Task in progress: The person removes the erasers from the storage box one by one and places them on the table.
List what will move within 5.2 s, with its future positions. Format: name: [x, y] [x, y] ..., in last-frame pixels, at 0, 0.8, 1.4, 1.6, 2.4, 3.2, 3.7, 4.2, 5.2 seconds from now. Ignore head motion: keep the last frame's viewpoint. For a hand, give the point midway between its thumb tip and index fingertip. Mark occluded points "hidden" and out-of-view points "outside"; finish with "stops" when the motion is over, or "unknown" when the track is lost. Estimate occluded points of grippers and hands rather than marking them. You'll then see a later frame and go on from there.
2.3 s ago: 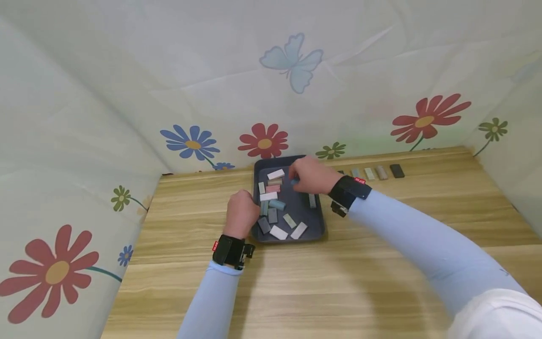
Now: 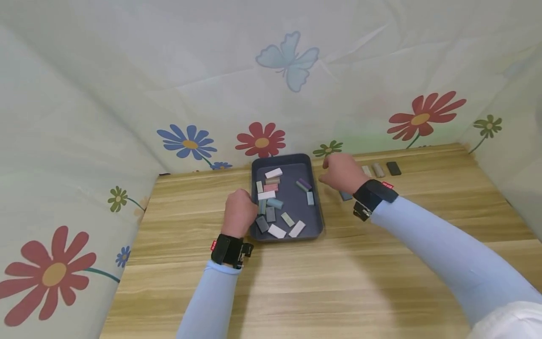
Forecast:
purple and green eraser: [303, 186] hidden hidden hidden [352, 164] [361, 190] stops
right hand: [325, 175] [296, 187] [295, 191] [294, 193] [352, 166] [361, 184] [359, 186] [350, 180] [302, 208]

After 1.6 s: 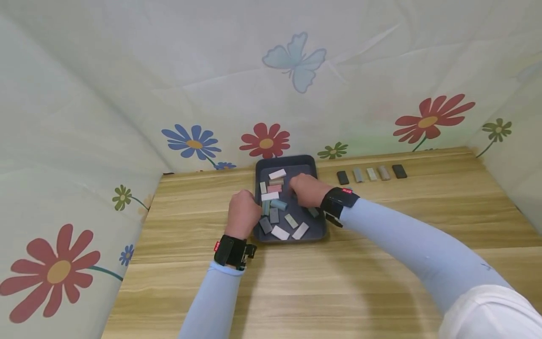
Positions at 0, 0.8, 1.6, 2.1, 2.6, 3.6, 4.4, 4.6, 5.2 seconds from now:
purple and green eraser: hidden [357, 166] [367, 193] stops
light blue eraser: [313, 212] [313, 212] [313, 212] [313, 212] [313, 212] hidden hidden hidden [338, 181]
right hand: [298, 194] [357, 168] [366, 187] [364, 188] [355, 183] [306, 210] [307, 213] [306, 213] [335, 181]

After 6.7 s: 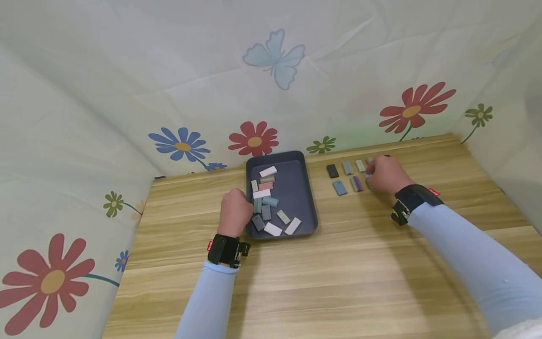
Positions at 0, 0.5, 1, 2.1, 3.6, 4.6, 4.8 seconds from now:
pale green eraser: [283, 217] [283, 217] [283, 217] [279, 214] [330, 175] [380, 174] [380, 175]
right hand: [369, 176] [369, 176] [348, 170] [286, 216] [332, 174] [379, 173] [379, 174]

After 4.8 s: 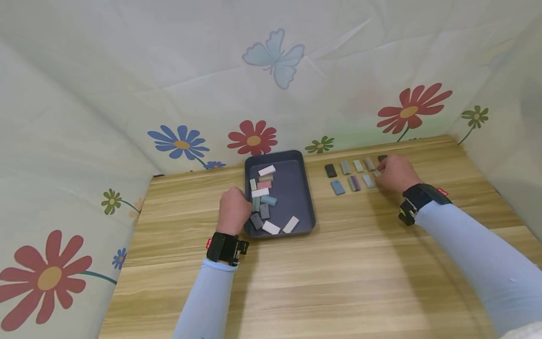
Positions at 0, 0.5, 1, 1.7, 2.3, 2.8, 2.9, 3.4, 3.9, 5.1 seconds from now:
long off-white eraser: [290, 224] [290, 224] [290, 224] [290, 224] [290, 224] [285, 224] [285, 224] [293, 202] [343, 163] [391, 174]
right hand: [377, 174] [377, 175] [364, 168] [292, 210] [291, 222] [290, 222] [290, 222] [295, 204] [342, 166] [390, 172]

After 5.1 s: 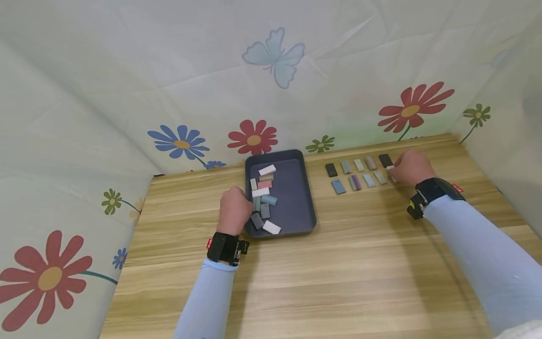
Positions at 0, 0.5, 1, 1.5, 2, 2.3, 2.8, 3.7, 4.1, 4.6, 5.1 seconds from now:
wide white eraser: [272, 227] [272, 227] [272, 227] [272, 227] [272, 227] [272, 227] [282, 230] [230, 176] [233, 185] stops
left hand: [253, 204] [253, 205] [253, 203] [253, 200] [275, 216] [279, 220] [285, 223] [238, 172] [239, 184] stops
right hand: [392, 172] [392, 174] [389, 174] [344, 168] [310, 196] [315, 196] stops

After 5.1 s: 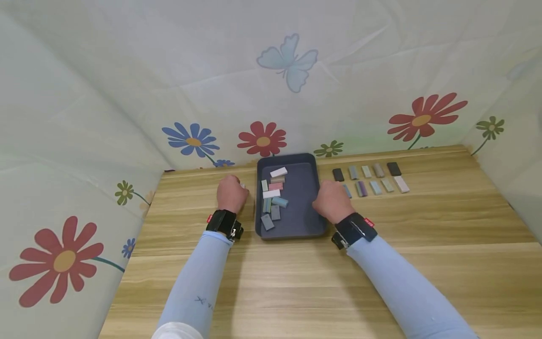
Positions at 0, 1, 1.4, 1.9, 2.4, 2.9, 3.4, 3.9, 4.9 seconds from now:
teal eraser: [280, 202] [284, 202] [285, 203] [282, 201] [246, 170] [227, 183] [228, 187] [229, 187] [227, 191]
left hand: [248, 188] [288, 200] [288, 201] [288, 198] [256, 169] [235, 181] [234, 186] [235, 187] [286, 203]

